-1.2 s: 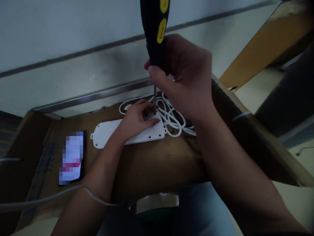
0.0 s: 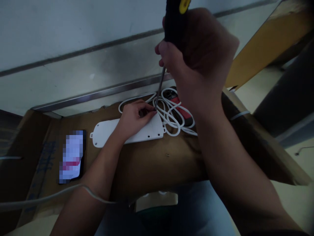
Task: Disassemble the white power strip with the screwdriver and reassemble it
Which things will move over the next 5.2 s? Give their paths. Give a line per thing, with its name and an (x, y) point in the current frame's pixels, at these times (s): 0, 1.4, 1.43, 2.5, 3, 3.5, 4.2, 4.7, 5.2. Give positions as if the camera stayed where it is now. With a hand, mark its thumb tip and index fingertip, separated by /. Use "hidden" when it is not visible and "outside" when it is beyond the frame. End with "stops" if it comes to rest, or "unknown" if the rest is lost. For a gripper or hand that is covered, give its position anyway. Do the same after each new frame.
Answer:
black and yellow screwdriver: (173, 36) (156, 45) (156, 45) (152, 49) (139, 55) (140, 58) (139, 60) (139, 64) (142, 64)
small metal screw: (156, 111) hidden hidden (155, 157) stops
left hand: (156, 112)/(155, 111) (155, 159)/(156, 163) (156, 159)/(156, 163) (140, 102)/(139, 109) (145, 109)/(151, 105) (147, 106)/(150, 106) (146, 106)/(153, 104) (145, 106)/(150, 108) (146, 106)/(150, 104)
right hand: (165, 49)/(163, 35) (142, 65)/(150, 60) (142, 66)/(150, 60) (140, 71)/(144, 61) (135, 80)/(136, 72) (132, 83)/(133, 71) (133, 75)/(137, 67) (137, 74)/(131, 70) (130, 83)/(133, 81)

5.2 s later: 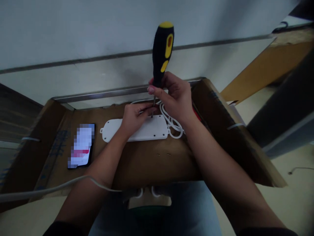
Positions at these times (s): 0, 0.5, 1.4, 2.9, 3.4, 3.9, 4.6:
black and yellow screwdriver: (159, 73) (153, 71) (165, 72) (157, 70) (151, 68) (154, 69) (157, 68)
left hand: (156, 108)/(158, 107) (157, 107)/(151, 109) (159, 106)/(155, 108) (154, 110)/(154, 111) (155, 108)/(150, 108) (157, 111)/(152, 112) (154, 111)/(155, 109)
right hand: (148, 88)/(150, 86) (151, 84)/(150, 82) (144, 96)/(156, 89) (149, 99)/(150, 100) (142, 101)/(153, 98) (146, 100)/(151, 98) (146, 100)/(148, 98)

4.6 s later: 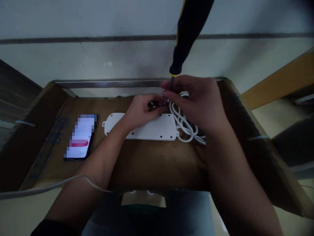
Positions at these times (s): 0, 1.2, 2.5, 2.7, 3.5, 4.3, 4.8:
black and yellow screwdriver: (180, 56) (193, 49) (165, 83) (176, 96) (189, 98) (200, 97) hidden
small metal screw: hidden (160, 114) (154, 160) stops
left hand: (165, 109)/(166, 106) (159, 117)/(162, 114) (155, 149)/(157, 147) (154, 146)/(158, 138) (169, 138)/(169, 133) (170, 135)/(170, 134) (169, 136)/(173, 135)
right hand: (160, 94)/(162, 92) (172, 81)/(170, 80) (160, 120)/(160, 118) (168, 133)/(163, 128) (175, 115)/(196, 105) unknown

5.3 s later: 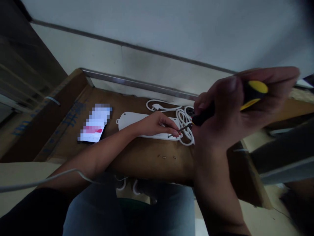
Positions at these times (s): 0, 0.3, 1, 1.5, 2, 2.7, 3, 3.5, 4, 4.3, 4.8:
black and yellow screwdriver: (213, 109) (210, 106) (209, 101) (210, 102) (211, 102) (217, 103) (222, 102) (221, 100) (217, 102) (212, 106) (210, 106)
right hand: (192, 103)/(180, 102) (211, 103)/(224, 70) (187, 120)/(191, 107) (192, 122)/(187, 113) (196, 119)/(195, 112) (194, 127)/(197, 109) (191, 120)/(202, 102) (184, 122)/(209, 108) (187, 119)/(205, 109) (192, 118)/(199, 107) (192, 114)/(209, 102)

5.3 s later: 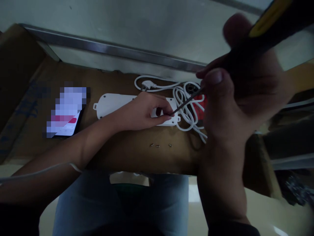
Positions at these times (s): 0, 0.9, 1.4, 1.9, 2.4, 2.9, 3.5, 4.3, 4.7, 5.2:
black and yellow screwdriver: (240, 56) (249, 64) (250, 76) (262, 66) (210, 65) (195, 25) (138, 5) (142, 18) (149, 17) (150, 9)
small metal screw: hidden (163, 121) (163, 121) (159, 132) (155, 142) stops
left hand: (171, 118)/(171, 119) (159, 124)/(169, 120) (161, 124)/(166, 121) (155, 135)/(151, 140) (149, 130)/(149, 137) (139, 74)/(144, 83) (132, 81)/(134, 86) (148, 82)/(147, 86) (146, 91)/(146, 97) (137, 88)/(136, 87)
right hand: (208, 75)/(234, 27) (240, 51)/(233, 46) (271, 44)/(263, 29) (280, 37)/(254, 28) (194, 62)/(194, 57) (153, 53)/(159, 42) (119, 42)/(129, 41) (123, 45)/(136, 40) (107, 43)/(139, 48) (121, 49)/(146, 38)

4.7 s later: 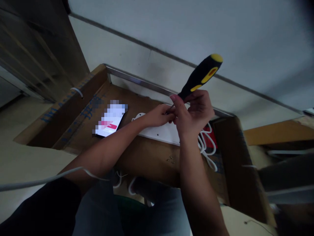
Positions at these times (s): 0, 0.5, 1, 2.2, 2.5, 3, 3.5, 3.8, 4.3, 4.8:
black and yellow screwdriver: (192, 85) (196, 85) (196, 83) (201, 86) (202, 88) (198, 82) (201, 87) (198, 84) (195, 81) (194, 80)
left hand: (173, 117)/(174, 121) (173, 116)/(170, 114) (178, 116)/(170, 111) (179, 113)/(174, 110) (177, 115)/(170, 112) (178, 111)/(174, 109) (178, 113)/(171, 112) (177, 115)/(173, 114) (174, 113)/(168, 111) (169, 115)/(166, 113)
right hand: (172, 95)/(185, 99) (178, 99)/(192, 96) (181, 98)/(184, 95) (177, 98)/(185, 95) (176, 98)/(189, 99) (182, 96)/(190, 98) (176, 99)/(186, 95) (177, 98)/(187, 96) (172, 101)/(177, 104) (173, 102)/(173, 101)

